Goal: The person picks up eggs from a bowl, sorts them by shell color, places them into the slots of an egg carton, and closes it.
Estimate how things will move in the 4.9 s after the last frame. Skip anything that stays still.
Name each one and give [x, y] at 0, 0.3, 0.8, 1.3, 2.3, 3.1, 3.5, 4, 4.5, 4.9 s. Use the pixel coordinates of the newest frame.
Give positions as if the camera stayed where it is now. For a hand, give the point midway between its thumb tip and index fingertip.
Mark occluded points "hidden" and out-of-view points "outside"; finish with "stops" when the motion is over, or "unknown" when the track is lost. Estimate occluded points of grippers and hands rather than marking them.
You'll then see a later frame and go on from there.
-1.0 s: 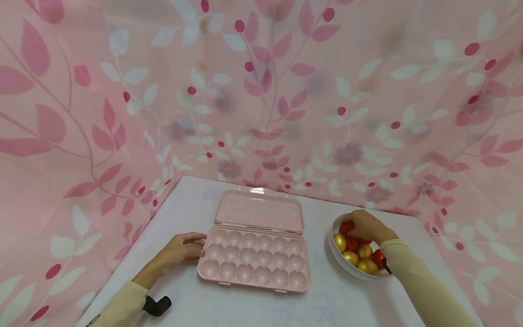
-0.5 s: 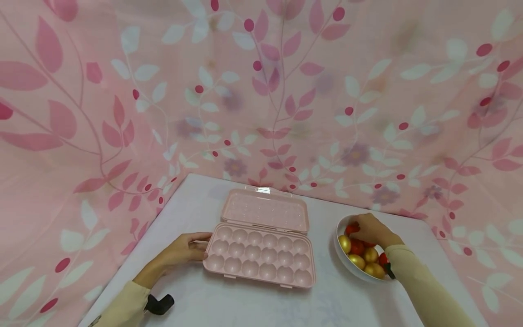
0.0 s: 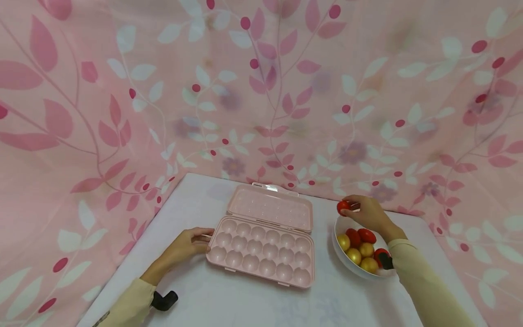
red egg: [343, 207] [318, 203] [266, 208] [235, 221] [228, 226] stops
red egg: [354, 238] [354, 238] [354, 238] [354, 238] [354, 238] [354, 238] [354, 238] [354, 239] [354, 239] [348, 223]
right hand: [341, 208] [316, 203] [263, 208] [233, 222] [231, 224] [336, 211] [350, 230] [349, 234] [350, 236] [344, 220]

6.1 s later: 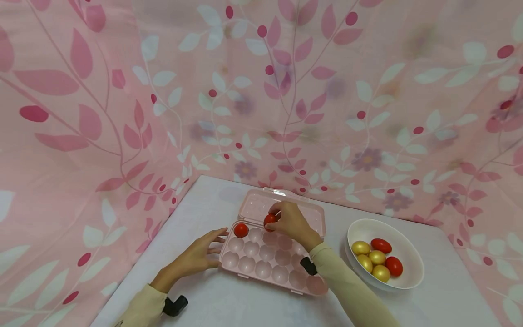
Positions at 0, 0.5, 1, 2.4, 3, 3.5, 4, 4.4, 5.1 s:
red egg: [270, 222] [258, 228] [255, 232] stops
red egg: [381, 245] [381, 245] [381, 245] [381, 245] [381, 245] [383, 249] [381, 247] [371, 232] [328, 210]
right hand: [265, 222] [253, 230] [249, 234] [345, 217] [373, 235] [377, 249] [375, 246] [367, 233] [323, 210]

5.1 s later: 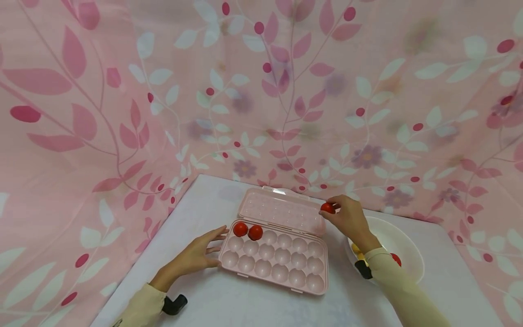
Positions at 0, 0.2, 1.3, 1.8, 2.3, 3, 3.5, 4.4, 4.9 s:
red egg: [328, 209] [311, 214] [271, 233] [269, 236] stops
red egg: [395, 260] [395, 260] [395, 260] [395, 260] [395, 260] [395, 260] [392, 264] [390, 254] [366, 229]
right hand: [323, 209] [305, 213] [265, 234] [268, 234] [318, 218] [379, 240] [390, 257] [387, 251] [363, 229]

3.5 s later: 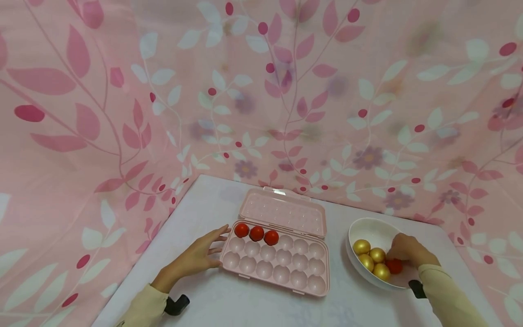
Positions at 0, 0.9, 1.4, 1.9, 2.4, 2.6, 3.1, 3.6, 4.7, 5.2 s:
red egg: [395, 265] [393, 256] [368, 231] [333, 221] [303, 231] [294, 232] [288, 237] [286, 240] stops
right hand: [392, 259] [389, 252] [366, 230] [330, 222] [299, 232] [291, 234] [282, 240] [282, 241] [377, 235] [377, 252]

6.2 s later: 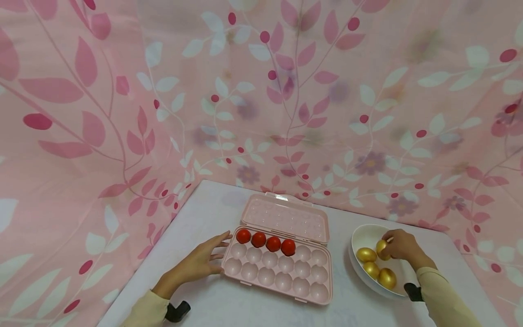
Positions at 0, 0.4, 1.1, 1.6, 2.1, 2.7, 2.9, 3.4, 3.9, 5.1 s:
gold egg: [382, 249] [364, 229] [295, 233] [256, 238] [239, 245] [238, 250] stops
right hand: [382, 249] [361, 228] [292, 234] [251, 241] [233, 248] [236, 251] [243, 245] [298, 221] [349, 222] [362, 255]

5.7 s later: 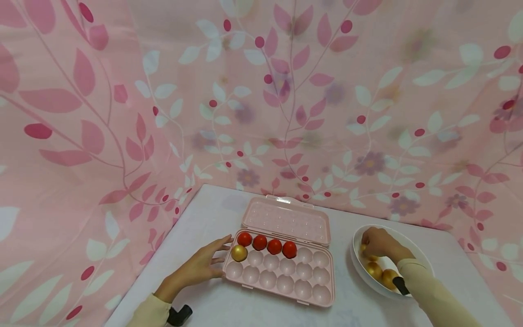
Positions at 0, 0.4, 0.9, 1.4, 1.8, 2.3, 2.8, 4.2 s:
gold egg: [366, 249] [362, 234] [337, 228] [304, 227] [279, 235] [264, 244] [258, 251] [255, 258]
right hand: [364, 252] [359, 239] [332, 230] [298, 230] [272, 238] [258, 245] [251, 254] [291, 234]

